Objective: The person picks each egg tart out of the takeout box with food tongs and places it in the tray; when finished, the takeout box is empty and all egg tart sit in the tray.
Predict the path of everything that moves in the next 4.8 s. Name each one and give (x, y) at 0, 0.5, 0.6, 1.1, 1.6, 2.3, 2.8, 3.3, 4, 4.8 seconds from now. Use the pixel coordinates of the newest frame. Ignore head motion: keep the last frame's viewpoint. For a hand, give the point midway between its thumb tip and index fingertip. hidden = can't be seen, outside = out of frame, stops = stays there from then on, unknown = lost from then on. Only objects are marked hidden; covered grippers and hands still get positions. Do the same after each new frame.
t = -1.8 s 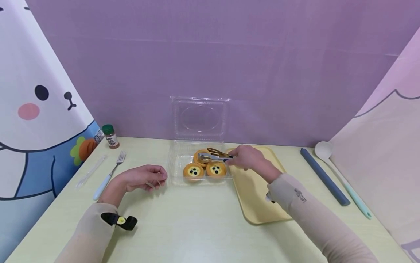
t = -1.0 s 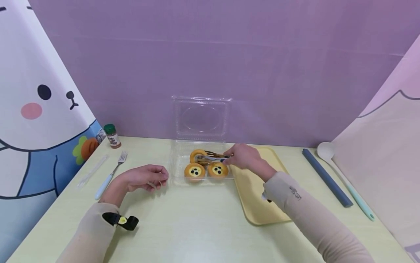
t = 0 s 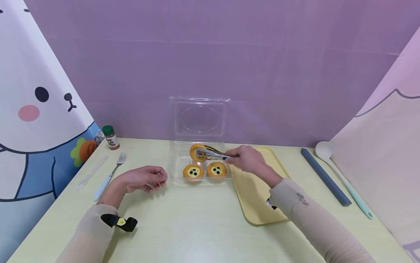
metal food tongs: (219, 154) (223, 151) (225, 150) (242, 149) (261, 148) (280, 157) (283, 164) (283, 167) (283, 164) (284, 161)
egg tart with dark berries: (198, 152) (202, 147) (204, 146) (221, 142) (240, 140) (260, 149) (264, 156) stops
right hand: (223, 158) (229, 155) (231, 155) (248, 153) (267, 153) (287, 163) (290, 169) (289, 172) (288, 167) (289, 165)

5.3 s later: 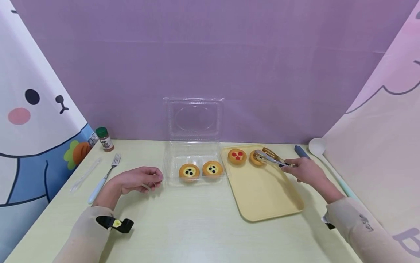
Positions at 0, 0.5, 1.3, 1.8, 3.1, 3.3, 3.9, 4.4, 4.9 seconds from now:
metal food tongs: (276, 160) (276, 161) (277, 157) (267, 153) (211, 164) (210, 164) (209, 164) (206, 164) (203, 164)
right hand: (282, 165) (282, 165) (284, 161) (273, 157) (216, 166) (215, 166) (214, 164) (213, 164) (211, 163)

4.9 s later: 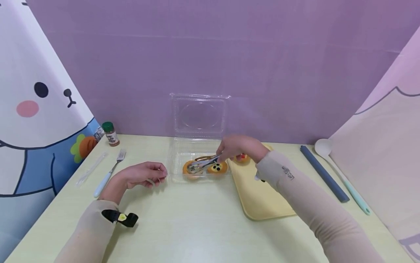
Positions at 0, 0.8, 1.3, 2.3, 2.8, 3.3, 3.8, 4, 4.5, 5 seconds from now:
metal food tongs: (208, 161) (203, 159) (202, 162) (212, 154) (230, 156) (254, 162) (270, 171) (271, 175) (271, 181) (270, 182)
egg tart with dark berries: (192, 169) (186, 167) (183, 170) (191, 155) (208, 152) (231, 155) (248, 161) (249, 165) (249, 172) (248, 174)
right hand: (216, 161) (210, 160) (208, 163) (219, 156) (238, 159) (261, 167) (277, 176) (278, 179) (278, 185) (276, 186)

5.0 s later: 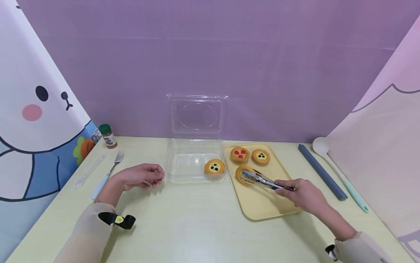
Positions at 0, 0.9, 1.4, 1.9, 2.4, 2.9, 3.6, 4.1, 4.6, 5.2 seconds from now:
metal food tongs: (268, 183) (271, 178) (271, 176) (266, 174) (265, 174) (267, 174) (251, 158) (236, 157) (232, 158) (229, 159)
right hand: (274, 186) (277, 182) (278, 180) (273, 178) (272, 178) (274, 177) (258, 163) (243, 158) (236, 158) (235, 159)

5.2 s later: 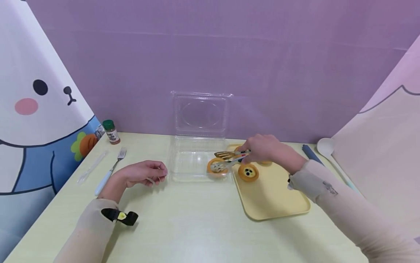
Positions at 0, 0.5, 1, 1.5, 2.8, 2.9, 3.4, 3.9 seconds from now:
metal food tongs: (232, 159) (228, 160) (226, 162) (229, 163) (238, 154) (240, 154) (264, 154) (289, 169)
egg tart with dark berries: (217, 167) (215, 168) (212, 169) (212, 170) (216, 152) (218, 150) (241, 149) (265, 160)
right hand: (238, 158) (235, 158) (233, 161) (236, 164) (247, 158) (249, 158) (271, 159) (296, 175)

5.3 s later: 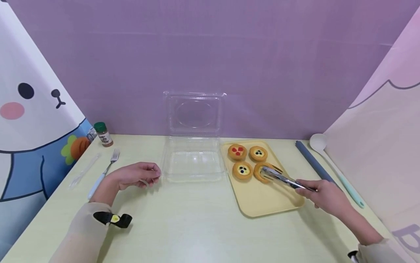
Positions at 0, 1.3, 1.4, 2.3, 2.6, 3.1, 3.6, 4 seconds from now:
metal food tongs: (287, 180) (290, 176) (290, 176) (290, 174) (291, 173) (299, 164) (302, 162) (299, 162)
right hand: (295, 185) (297, 180) (297, 180) (297, 179) (298, 178) (305, 170) stops

